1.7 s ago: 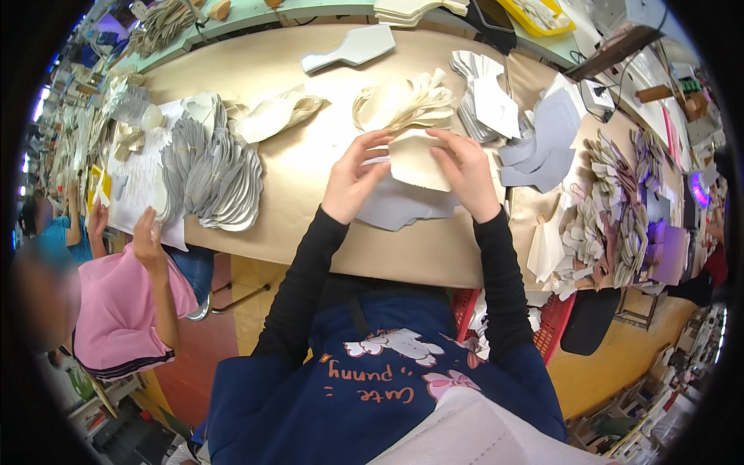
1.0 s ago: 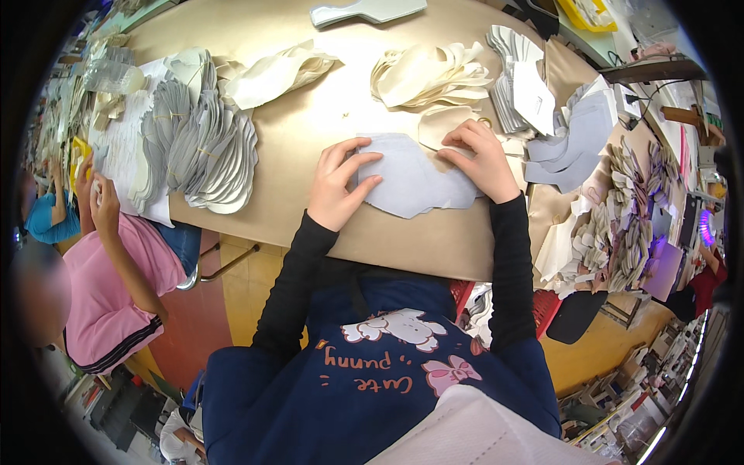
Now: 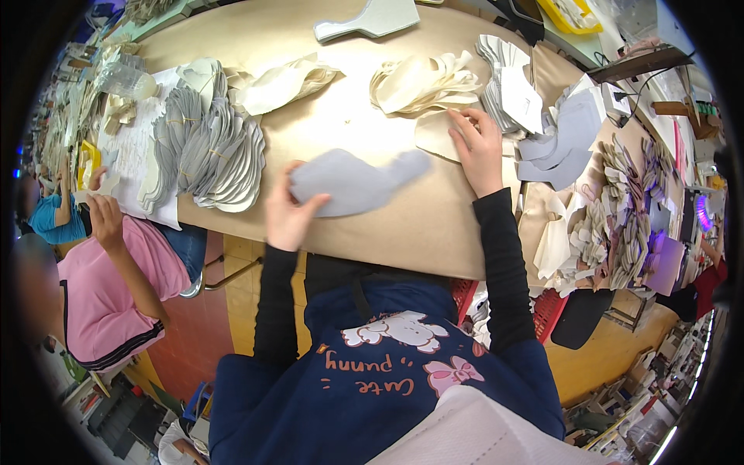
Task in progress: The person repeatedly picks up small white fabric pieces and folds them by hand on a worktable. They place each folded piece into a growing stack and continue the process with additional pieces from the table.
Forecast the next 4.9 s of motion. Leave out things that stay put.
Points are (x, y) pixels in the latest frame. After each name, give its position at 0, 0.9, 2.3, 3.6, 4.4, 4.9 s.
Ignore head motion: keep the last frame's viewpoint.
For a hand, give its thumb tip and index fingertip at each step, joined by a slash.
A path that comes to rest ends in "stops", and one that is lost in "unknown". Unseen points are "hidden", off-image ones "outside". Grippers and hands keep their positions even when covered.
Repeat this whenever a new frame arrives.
stack of gray fabric pieces: (352, 183) (310, 169) stops
gray fabric piece: hidden (405, 219) (386, 210) (405, 224) (388, 197) (388, 197)
white fabric piece: hidden (438, 130) (522, 273) (497, 282) (392, 241) (397, 221)
left hand: (326, 195)/(303, 160) (380, 206)/(385, 180) (437, 243)/(441, 232) (395, 228)/(395, 228) (371, 238)/(375, 228) (344, 225)/(348, 210)
right hand: (454, 131)/(451, 111) (432, 120)/(433, 112) (529, 232)/(479, 221) (497, 242)/(449, 240) (400, 249)/(397, 229) (403, 229)/(395, 207)

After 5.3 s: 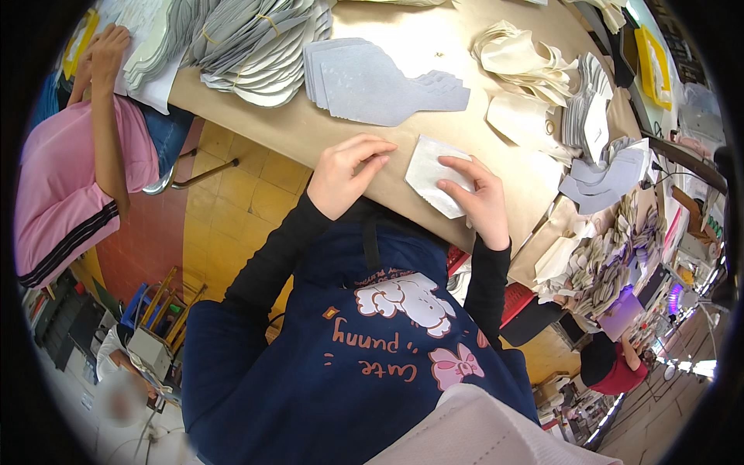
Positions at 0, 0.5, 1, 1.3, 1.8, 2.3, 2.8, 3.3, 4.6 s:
gray fabric piece: (442, 146) (443, 163) (445, 179) (445, 179) (448, 182) (442, 181) (443, 177) (435, 196) (463, 205)
white fabric piece: (437, 177) (440, 177) (445, 177) (445, 177) (446, 176) (443, 180) (443, 177) (434, 195) (458, 227)
left hand: (383, 158)/(391, 146) (410, 171)/(422, 148) (403, 168)/(415, 143) (408, 171)/(422, 156) (435, 195)/(453, 183) (433, 197)/(445, 154) (433, 197)/(440, 144) (416, 182)/(419, 159) (460, 211)/(466, 199)
right hand: (441, 186)/(441, 161) (445, 185)/(443, 160) (484, 210)/(487, 191) (482, 206)/(488, 188) (493, 219)/(518, 202) (471, 223)/(496, 196) (427, 223)/(453, 187) (473, 209)/(493, 186) (473, 209)/(479, 196)

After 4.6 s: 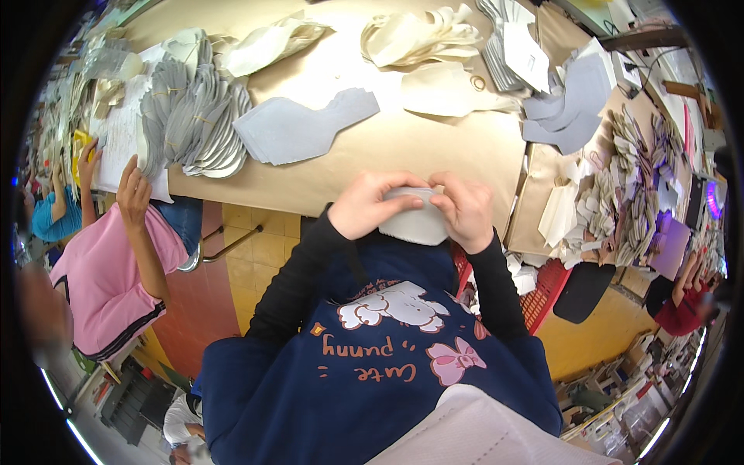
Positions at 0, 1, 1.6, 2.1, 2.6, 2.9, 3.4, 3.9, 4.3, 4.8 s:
white fabric piece: (414, 219) (508, 190) (519, 190) stops
gray fabric piece: hidden (305, 134) (406, 179) (402, 190) (402, 190) (402, 190) (402, 190) (370, 167) (373, 157) (373, 155)
white fabric piece: hidden hidden (447, 81) (445, 156) (446, 170) (542, 168) (446, 209) (399, 186) (395, 182) (395, 181)
cream fabric piece: hidden hidden hidden hidden hidden (461, 105) (451, 92) stops
left hand: (417, 203)/(421, 190) (303, 171)/(294, 121) (383, 214)/(390, 171) (410, 172)/(424, 150) (428, 190)/(432, 161) (420, 101)/(422, 96) (444, 201)/(456, 170) (347, 185)/(350, 170) (358, 187)/(354, 178) (357, 187)/(350, 178)
right hand: (420, 196)/(430, 182) (518, 157)/(525, 139) (478, 116)/(479, 103) (422, 193)/(428, 167) (437, 178)/(442, 177) (566, 205)/(564, 193) (457, 222)/(458, 211) (420, 186)/(405, 177) (408, 180)/(402, 168) (407, 180)/(400, 168)

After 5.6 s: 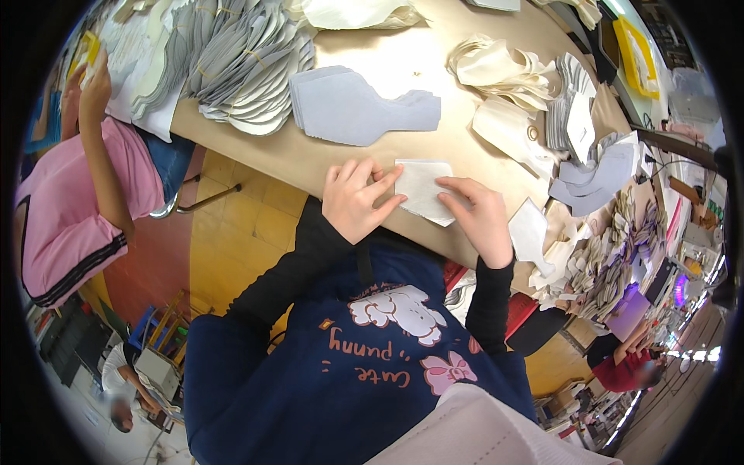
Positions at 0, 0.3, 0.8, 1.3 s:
gray fabric piece: (423, 163) (429, 170) (439, 181) (448, 191)
left hand: (398, 197)/(400, 168) (396, 197)/(396, 167) (418, 201)/(430, 190) (432, 210)/(458, 200)
right hand: (445, 195)/(443, 181) (473, 203)/(473, 186) (468, 199)/(469, 180) (487, 202)/(495, 178)

